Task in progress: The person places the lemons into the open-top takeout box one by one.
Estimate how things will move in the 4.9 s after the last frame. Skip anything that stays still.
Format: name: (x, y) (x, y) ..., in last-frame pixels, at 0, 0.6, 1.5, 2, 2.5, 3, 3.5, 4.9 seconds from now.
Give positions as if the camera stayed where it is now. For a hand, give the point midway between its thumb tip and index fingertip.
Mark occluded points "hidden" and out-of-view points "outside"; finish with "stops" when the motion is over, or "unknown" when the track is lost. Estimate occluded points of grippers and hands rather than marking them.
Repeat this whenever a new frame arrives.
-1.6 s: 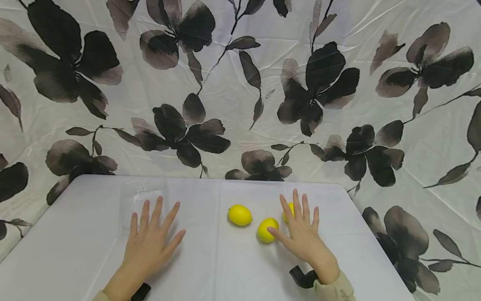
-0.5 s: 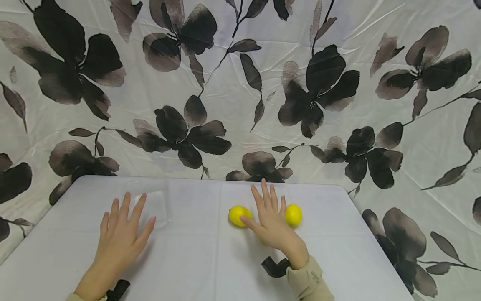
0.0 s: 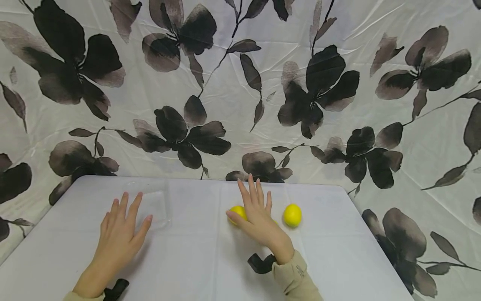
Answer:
clear plastic takeout box: (149, 206) (149, 206) (149, 206) (150, 206) (153, 206) (157, 206) (161, 208) (189, 227)
left hand: (141, 204) (133, 203) (115, 210) (118, 209) (127, 212) (130, 213) (135, 215) (164, 238)
right hand: (227, 194) (211, 193) (186, 201) (180, 207) (176, 211) (176, 212) (178, 214) (209, 238)

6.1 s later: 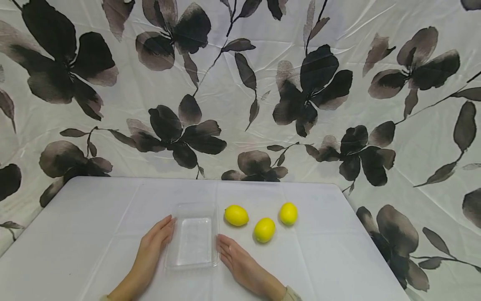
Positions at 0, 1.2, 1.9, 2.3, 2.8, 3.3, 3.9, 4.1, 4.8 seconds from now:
left hand: (166, 218) (172, 219) (183, 234) (184, 239) stops
right hand: (217, 239) (213, 234) (213, 235) (214, 235) (213, 235) (214, 236) (214, 235) (216, 232) (225, 223)

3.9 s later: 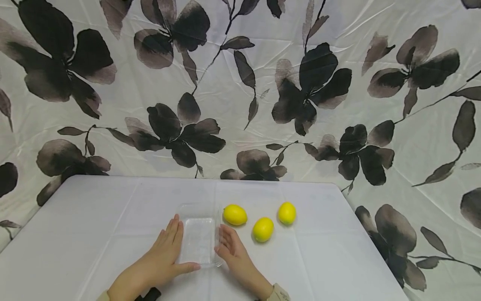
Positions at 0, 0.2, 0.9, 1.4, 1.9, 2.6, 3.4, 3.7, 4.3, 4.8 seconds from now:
yellow lemon: (262, 229) (262, 229) (262, 229) (262, 229) (263, 229) (262, 227) (261, 225) (261, 223) (258, 217) (245, 205)
right hand: (212, 233) (214, 231) (223, 221) (256, 206) (253, 212) (249, 221) (249, 220) (251, 218) (247, 211) (234, 200)

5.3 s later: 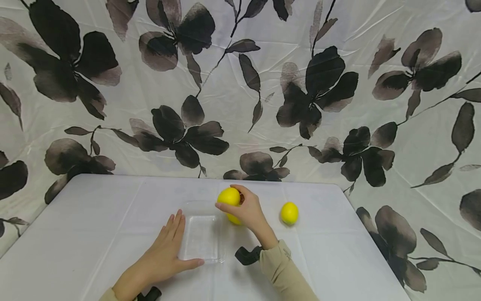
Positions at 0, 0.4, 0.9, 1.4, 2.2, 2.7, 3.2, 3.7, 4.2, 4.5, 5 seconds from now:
yellow lemon: (229, 199) (216, 198) (205, 207) (201, 218) (200, 221) (198, 224) stops
right hand: (218, 193) (204, 194) (194, 202) (191, 214) (189, 219) (187, 223) (189, 223) (188, 222) (189, 224) (191, 225) (192, 228)

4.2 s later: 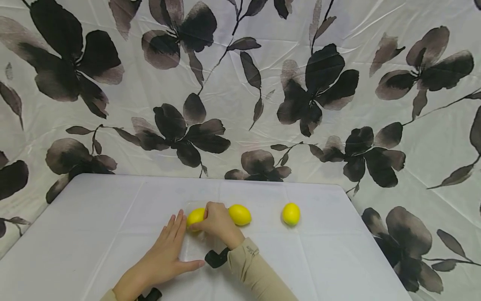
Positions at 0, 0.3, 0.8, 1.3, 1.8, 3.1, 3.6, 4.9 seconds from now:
right hand: (192, 223) (194, 224) (195, 226) (196, 227) (196, 228) (198, 228) (205, 220) (276, 193)

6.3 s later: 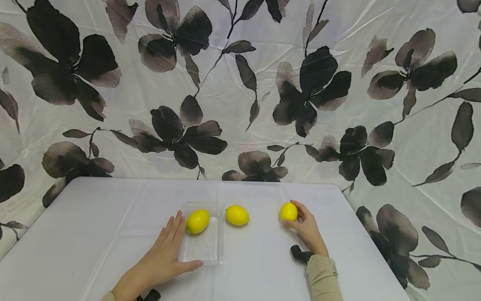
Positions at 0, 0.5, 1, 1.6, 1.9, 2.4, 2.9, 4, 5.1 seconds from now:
yellow lemon: (289, 214) (288, 213) (275, 210) (254, 209) (238, 212) (220, 220) (213, 229) (211, 235) (209, 239)
right hand: (279, 209) (279, 209) (266, 207) (244, 207) (228, 211) (210, 218) (204, 226) (202, 231) (200, 232)

